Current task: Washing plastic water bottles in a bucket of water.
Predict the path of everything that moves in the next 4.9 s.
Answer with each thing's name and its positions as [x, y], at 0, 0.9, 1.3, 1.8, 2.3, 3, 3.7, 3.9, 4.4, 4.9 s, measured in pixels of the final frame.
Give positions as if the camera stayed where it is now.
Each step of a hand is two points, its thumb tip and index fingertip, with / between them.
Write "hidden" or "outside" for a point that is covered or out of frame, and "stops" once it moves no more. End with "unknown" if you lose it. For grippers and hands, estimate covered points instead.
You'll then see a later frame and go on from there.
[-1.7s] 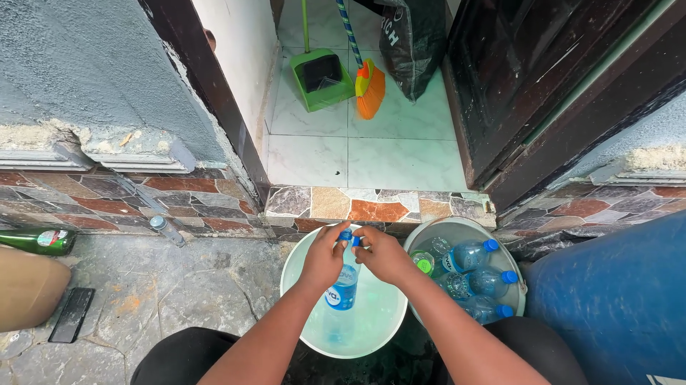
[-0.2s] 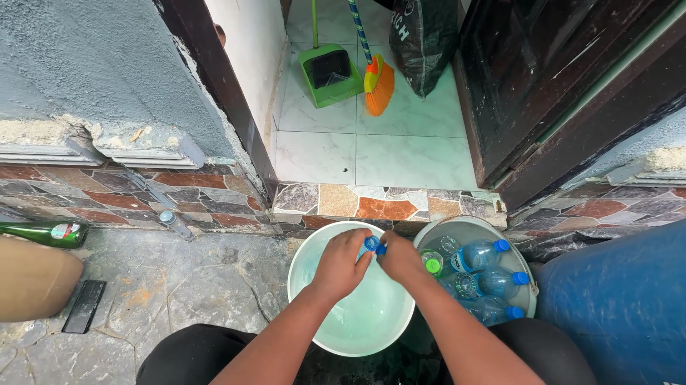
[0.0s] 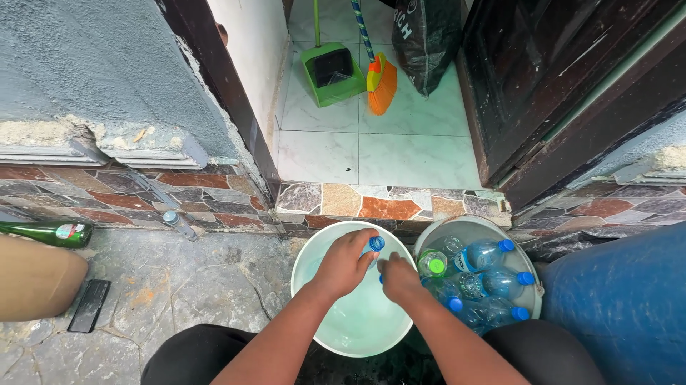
clear plastic bottle with blue label: [354, 275] [350, 288] [351, 290] [343, 281] [341, 274] [342, 291] [349, 276] [344, 274] stops
blue bottle cap: [382, 278] [380, 235] [376, 232] [378, 252] [373, 296] [379, 241] [372, 239] [375, 232] [375, 257] [374, 278]
left hand: [376, 253]/[374, 233] [364, 248]/[359, 232] [369, 252]/[363, 235] [361, 246]/[353, 229] [356, 254]/[349, 236] [360, 256]/[356, 238] [359, 255]/[364, 238] [359, 252]/[360, 234] [358, 268]/[354, 252] [357, 269]/[355, 253]
right hand: [388, 276]/[383, 270] [383, 248]/[381, 233] [381, 244]/[375, 224] [379, 256]/[381, 244] [381, 290]/[378, 286] [380, 252]/[381, 237] [373, 249]/[369, 232] [377, 241]/[375, 227] [389, 283]/[382, 273] [380, 279]/[379, 274]

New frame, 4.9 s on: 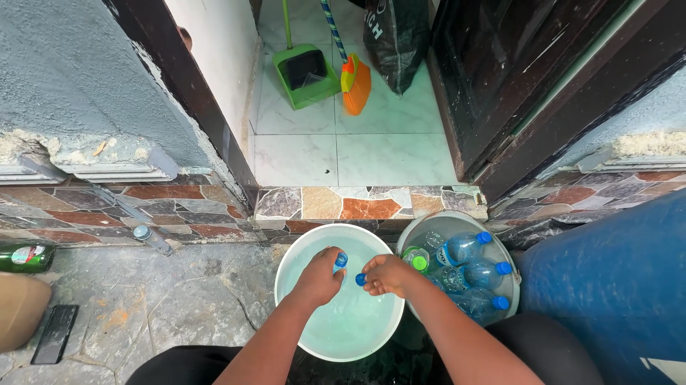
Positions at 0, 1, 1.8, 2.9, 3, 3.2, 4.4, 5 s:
blue bottle cap: [361, 279] [348, 247] [363, 302] [354, 249] [358, 258] [366, 279] [358, 245] [351, 242]
right hand: [367, 280]/[366, 274] [351, 255]/[350, 243] [369, 298]/[367, 294] [355, 252]/[357, 244] [357, 259]/[361, 251] [372, 277]/[368, 274] [363, 243]/[363, 237] [354, 245]/[355, 239]

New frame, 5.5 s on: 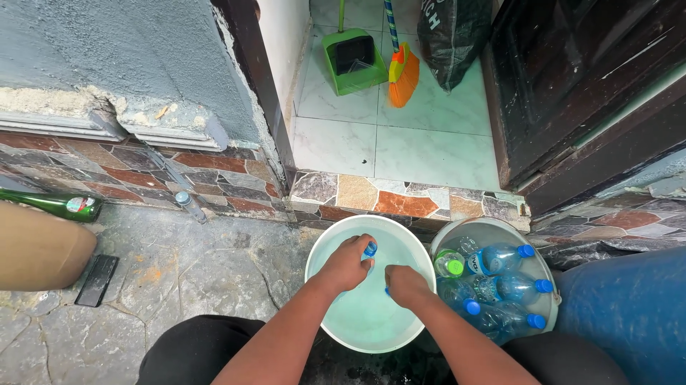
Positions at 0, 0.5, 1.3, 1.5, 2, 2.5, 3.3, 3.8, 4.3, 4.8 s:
blue bottle cap: [387, 290] [390, 263] [384, 238] [395, 250] [390, 305] [400, 255] [384, 237] [385, 263] [386, 285] [390, 244]
right hand: [395, 280]/[393, 279] [396, 262]/[396, 258] [387, 240]/[391, 234] [396, 250]/[400, 244] [397, 301]/[396, 296] [409, 254]/[408, 248] [387, 241]/[392, 234] [399, 281]/[397, 280] [392, 284]/[391, 281] [399, 241]/[397, 237]

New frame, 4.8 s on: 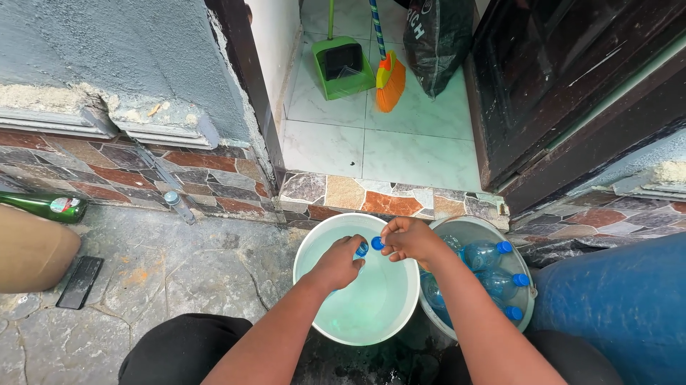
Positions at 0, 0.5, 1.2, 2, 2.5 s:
blue bottle cap: [377, 243] [369, 239] [377, 302] [380, 250] [369, 239]
right hand: [385, 240]/[384, 237] [372, 243]/[373, 235] [382, 292]/[382, 290] [387, 248]/[388, 244] [373, 241]/[377, 236]

